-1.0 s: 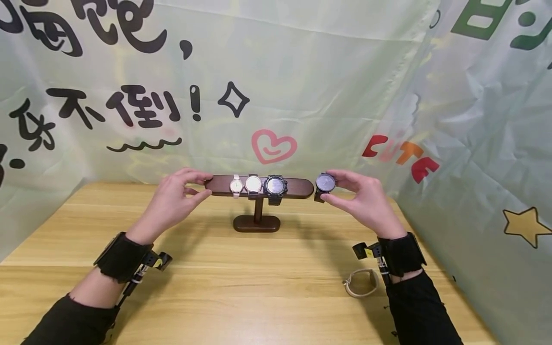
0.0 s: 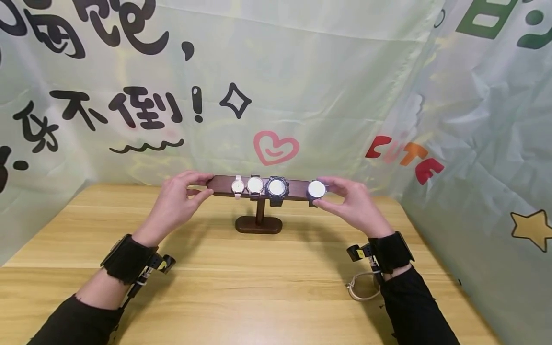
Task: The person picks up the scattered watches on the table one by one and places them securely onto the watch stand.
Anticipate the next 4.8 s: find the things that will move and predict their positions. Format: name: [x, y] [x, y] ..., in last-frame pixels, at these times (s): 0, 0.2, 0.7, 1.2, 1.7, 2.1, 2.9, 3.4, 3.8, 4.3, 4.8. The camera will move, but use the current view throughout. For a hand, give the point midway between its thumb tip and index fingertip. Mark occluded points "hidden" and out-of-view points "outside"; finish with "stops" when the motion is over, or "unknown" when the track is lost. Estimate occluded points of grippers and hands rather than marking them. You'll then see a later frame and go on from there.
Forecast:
black watch with dark dial: [317, 190] [314, 190] [311, 190] [309, 189] [304, 188] [300, 188] stops
right hand: [321, 194] [320, 193] [315, 191] [312, 190] [307, 190] [304, 191] [301, 191] [301, 191] [302, 191] [309, 193] [321, 203]

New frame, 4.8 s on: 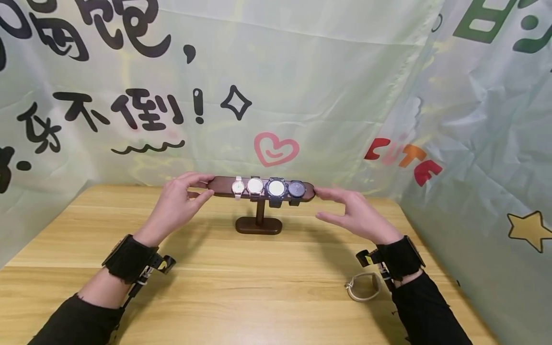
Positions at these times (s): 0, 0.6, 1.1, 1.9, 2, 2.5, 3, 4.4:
cream watch with round dial: [363, 287] [363, 287] [363, 287] [362, 284] [360, 283] [358, 282] [353, 279] [302, 250]
left hand: [216, 185] [216, 185] [215, 186] [216, 187] [216, 187] [213, 182] [210, 180] [239, 204]
right hand: [320, 204] [342, 238] [363, 268] [368, 287] [367, 287] [367, 286] [360, 285] [312, 254]

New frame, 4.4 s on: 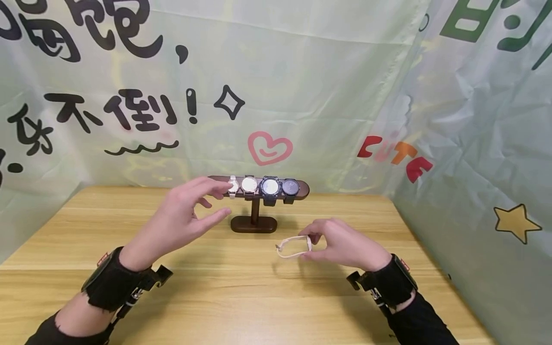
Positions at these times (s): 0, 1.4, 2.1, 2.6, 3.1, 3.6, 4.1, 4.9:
cream watch with round dial: [296, 246] [253, 229] [253, 227] [254, 223] [254, 220] [252, 216] stops
left hand: [233, 202] [254, 233] [252, 230] [251, 228] [256, 226] [255, 222] stops
right hand: [307, 250] [262, 231] [258, 233] [257, 228] [255, 225] [256, 219] stops

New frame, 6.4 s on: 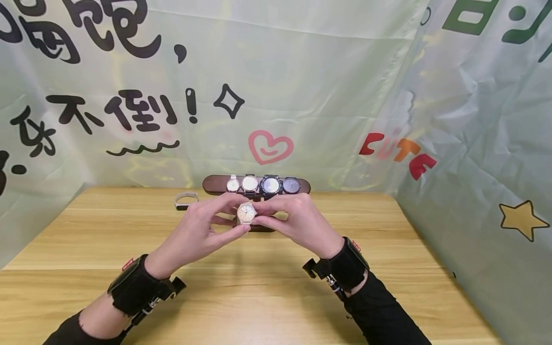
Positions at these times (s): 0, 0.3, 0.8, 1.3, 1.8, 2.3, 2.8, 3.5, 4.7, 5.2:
cream watch with round dial: [246, 213] [245, 213] [237, 205] [219, 191] [204, 181] [196, 177] [191, 177] [198, 181] [207, 183] [210, 183]
left hand: [253, 218] [253, 219] [242, 210] [226, 195] [209, 183] [202, 180] [199, 180] [204, 184] [211, 186] [215, 186]
right hand: [256, 218] [256, 220] [269, 210] [291, 193] [304, 189] stops

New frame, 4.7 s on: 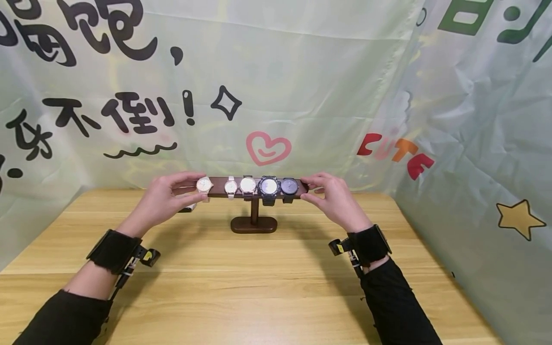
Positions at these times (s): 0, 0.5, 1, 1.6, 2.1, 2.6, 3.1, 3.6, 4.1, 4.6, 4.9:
cream watch with round dial: [204, 185] [208, 185] [210, 185] [213, 185] stops
left hand: [209, 187] [212, 188] [215, 187] [219, 187] [221, 188] [222, 187] [222, 187] [221, 188] [218, 189] [210, 189] [207, 188]

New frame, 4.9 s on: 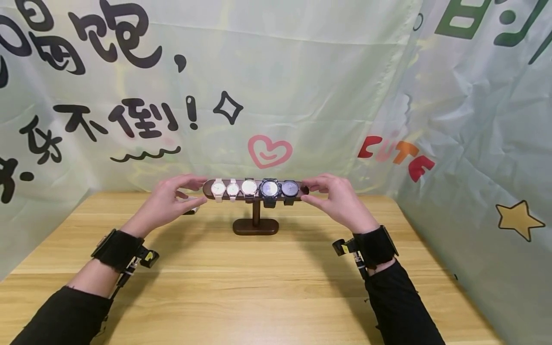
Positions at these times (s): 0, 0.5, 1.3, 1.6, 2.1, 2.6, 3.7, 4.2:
left hand: [210, 190] [197, 192] [193, 201] [193, 205] [193, 213] [193, 214] [195, 211] [196, 199]
right hand: [307, 193] [302, 194] [292, 198] [286, 203] [280, 209] [275, 213] [272, 218] [270, 220]

